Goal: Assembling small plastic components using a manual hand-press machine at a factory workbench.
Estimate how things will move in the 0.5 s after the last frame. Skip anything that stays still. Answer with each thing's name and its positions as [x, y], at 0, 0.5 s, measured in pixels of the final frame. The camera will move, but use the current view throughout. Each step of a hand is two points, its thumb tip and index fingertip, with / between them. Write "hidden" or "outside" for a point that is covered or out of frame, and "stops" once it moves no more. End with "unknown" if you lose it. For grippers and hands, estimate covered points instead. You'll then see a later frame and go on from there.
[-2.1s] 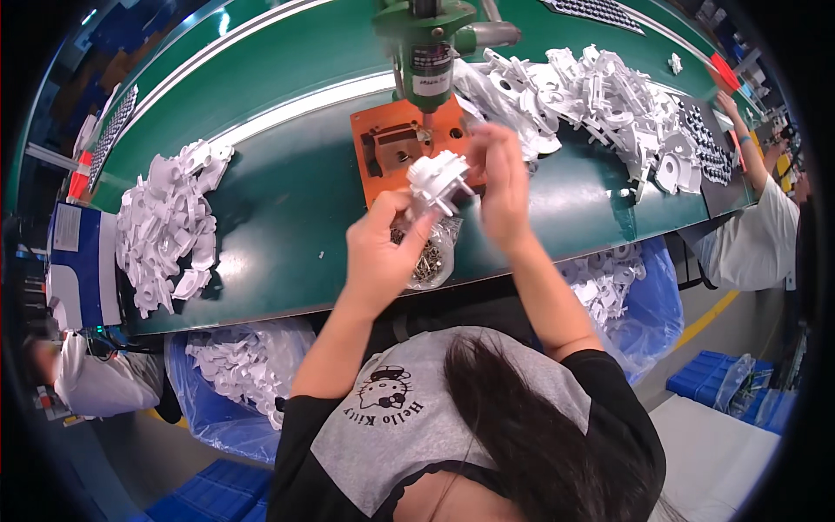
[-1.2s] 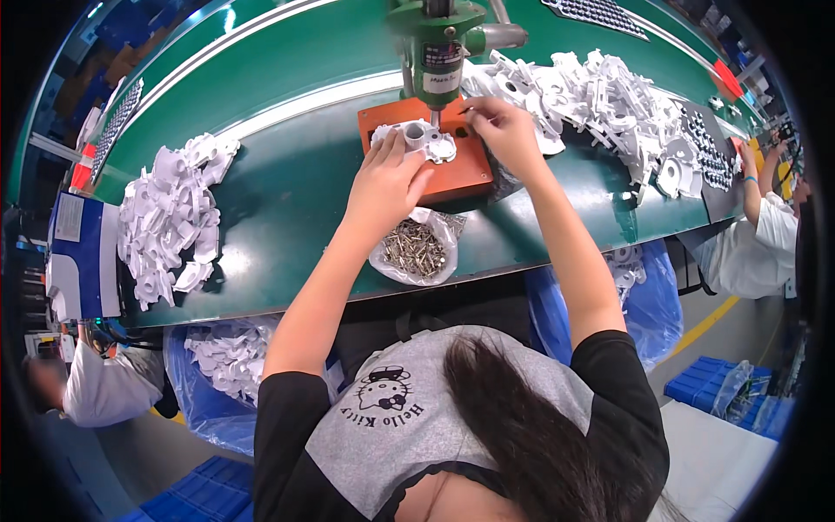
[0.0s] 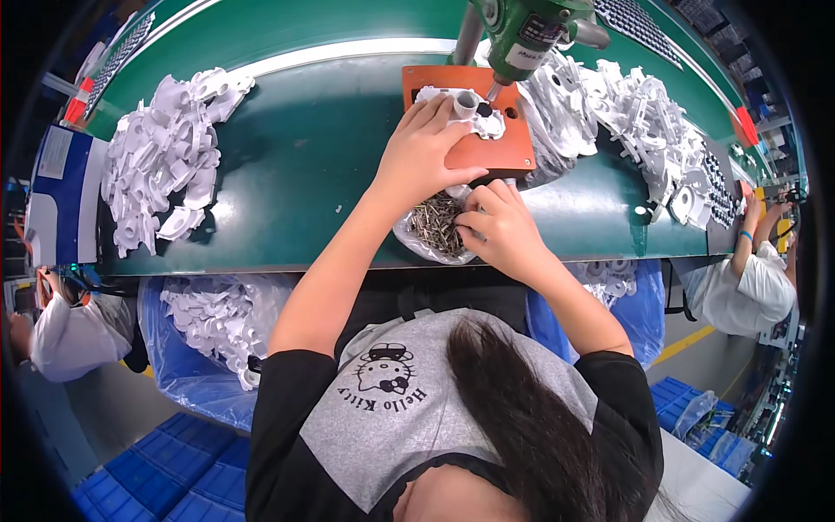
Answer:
small metal pin: [457, 224] [495, 105]
right hand: [467, 230]/[464, 221] [505, 108]/[505, 103]

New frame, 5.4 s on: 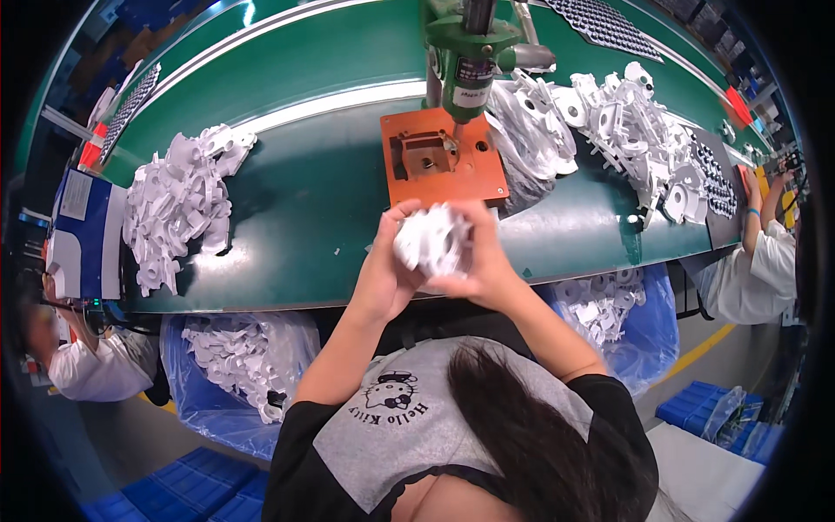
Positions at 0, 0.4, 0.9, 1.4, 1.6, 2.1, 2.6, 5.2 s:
white plastic housing with tube socket: [420, 239] [455, 174] [450, 157] [444, 152] [444, 150] [429, 151] [420, 167] [436, 143]
white plastic plate with pegs: [446, 240] [460, 183] hidden hidden hidden hidden hidden hidden
metal press lever: [526, 21] [526, 21] [526, 21] [526, 21] [526, 21] [526, 21] hidden [582, 156]
small black insert: hidden hidden hidden [517, 134] [495, 124] [451, 148] stops
left hand: [391, 215]/[418, 205] [439, 209]/[427, 194] [423, 171]/[428, 153] [426, 166]/[424, 155] [441, 179]/[433, 163] [455, 195]/[437, 165] [439, 175]/[433, 160] [435, 177]/[423, 146]
right hand: [432, 282]/[450, 200] [489, 211]/[503, 151] [516, 144]/[506, 139] [518, 141]/[516, 126] [500, 134]/[498, 122] [459, 162]/[457, 149] [462, 186]/[465, 176] [615, 313]/[601, 302]

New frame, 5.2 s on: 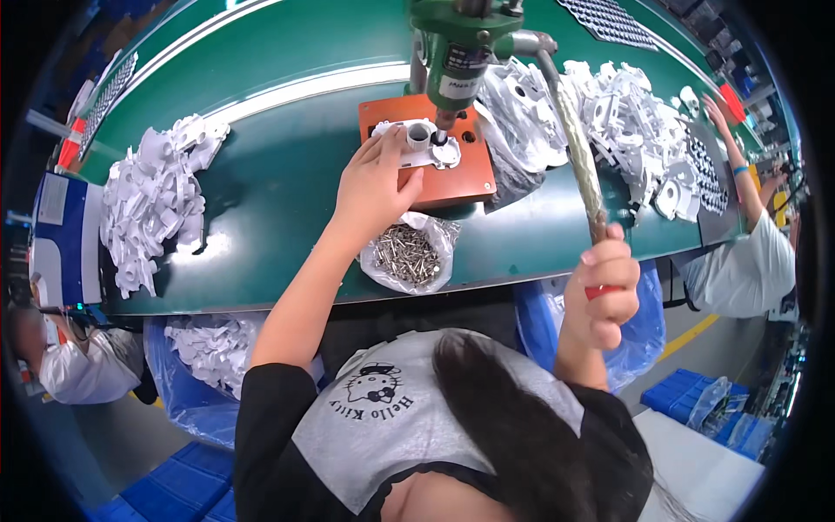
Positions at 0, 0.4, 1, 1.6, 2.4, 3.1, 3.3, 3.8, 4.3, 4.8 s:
white plastic housing with tube socket: [419, 144] [435, 155] [260, 58] [260, 58] [260, 58] [260, 58] [260, 58] hidden hidden hidden
white plastic housing with tube socket: hidden hidden [187, 237] [190, 213] [394, 244] [395, 216] [397, 190] [429, 134] [422, 141] [420, 139]
white plastic plate with pegs: hidden hidden [559, 98] [568, 114] [415, 222] [414, 204] [415, 206] hidden hidden hidden
metal press lever: [579, 157] [533, 11] hidden hidden [523, 5] stops
small black insert: hidden hidden hidden hidden hidden hidden hidden hidden [495, 115] [441, 131]
left hand: [416, 169]/[403, 136] [427, 141]/[410, 108] [307, 92]/[287, 79] [192, 222]/[185, 209] [391, 275]/[357, 209] [416, 255]/[383, 222] [388, 220]/[370, 197] [414, 156]/[417, 146] [416, 167]/[421, 154] [421, 169]/[420, 154]
right hand: [608, 326]/[593, 310] outside [547, 127]/[556, 118] [580, 126]/[583, 120] [426, 196]/[405, 184] [438, 185]/[430, 168] [425, 220]/[419, 197] [496, 136]/[487, 124] [502, 117]/[497, 106] [448, 136]/[448, 127]

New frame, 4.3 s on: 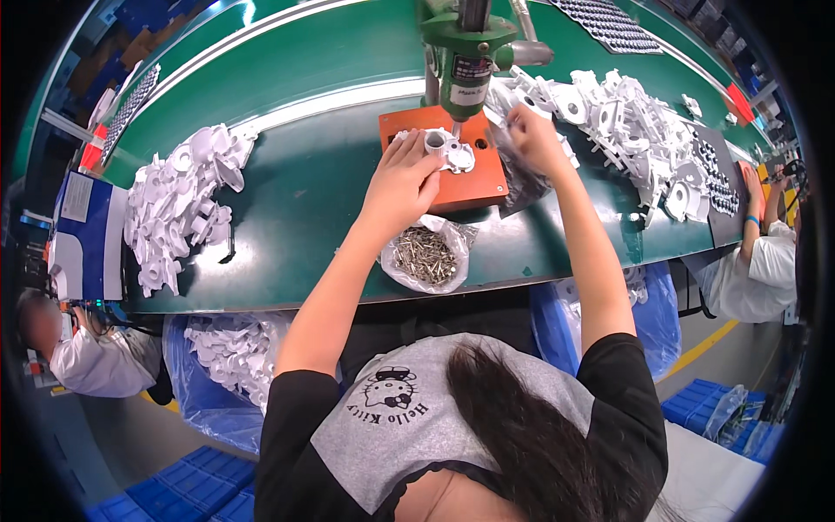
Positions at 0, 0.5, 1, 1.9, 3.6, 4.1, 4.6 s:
white plastic housing with tube socket: [440, 149] [433, 147] [429, 151] hidden [417, 148] [428, 145] [451, 150]
metal press lever: [523, 20] [523, 20] hidden hidden [547, 6] [574, 148] [530, 22]
small black insert: [509, 124] [457, 139] [454, 146] [454, 146] [454, 146] [454, 146] [461, 142]
right hand: [516, 125]/[510, 115] [464, 144]/[464, 136] [468, 169]/[467, 159] [426, 254]/[426, 247] outside [642, 319]/[613, 310] outside

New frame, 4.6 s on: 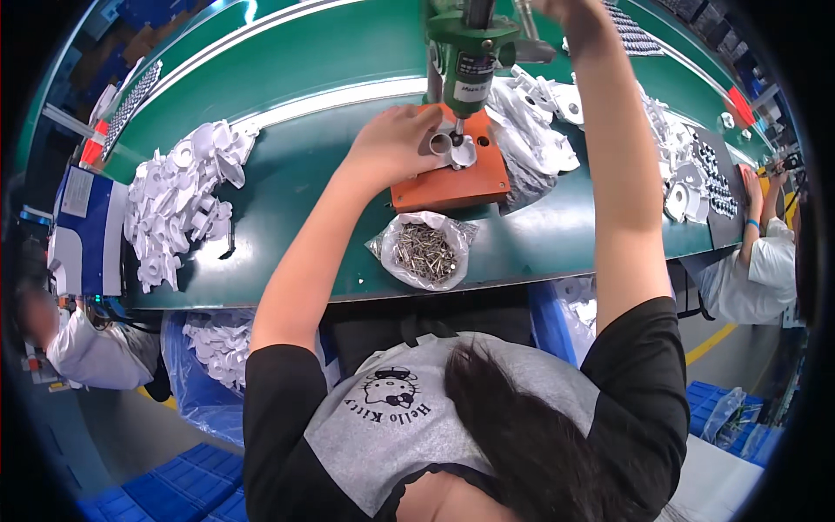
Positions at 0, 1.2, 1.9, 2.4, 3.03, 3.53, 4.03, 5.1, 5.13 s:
white plastic housing with tube socket: [446, 147] [313, 39] [313, 39] [313, 39] [313, 39] hidden hidden hidden hidden
white plastic housing with tube socket: hidden [210, 224] [339, 230] [411, 211] [436, 149] stops
white plastic plate with pegs: hidden [573, 170] [411, 225] [435, 214] hidden hidden hidden hidden hidden
small black insert: hidden hidden hidden hidden hidden [521, 145] [456, 139] stops
left hand: [436, 151]/[426, 119] [215, 223]/[187, 230] [305, 218]/[316, 203] [391, 233]/[373, 196] [419, 170]/[422, 154] [435, 164]/[432, 153] [441, 176]/[432, 160] [426, 164]/[433, 152] [426, 164]/[433, 153]
right hand: outside [567, 183]/[582, 170] [411, 264]/[429, 170] [402, 267]/[439, 175] [527, 153]/[521, 144] [523, 152]/[520, 145] [466, 139]/[466, 129] [457, 204]/[455, 196] [448, 228]/[444, 219]

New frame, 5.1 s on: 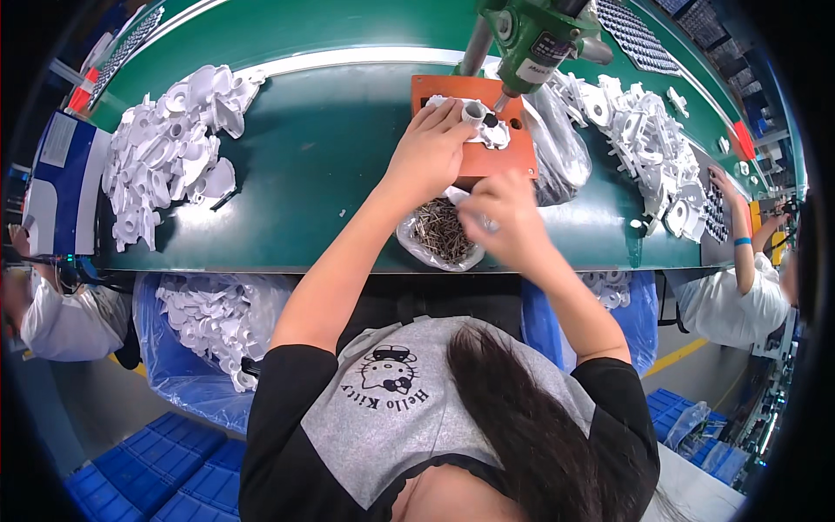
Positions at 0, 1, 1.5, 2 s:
small metal pin: hidden [425, 229] [499, 117] [497, 115]
right hand: [475, 207]/[473, 197] [435, 230]/[434, 222] [508, 115]/[505, 113] [501, 115]/[503, 115]

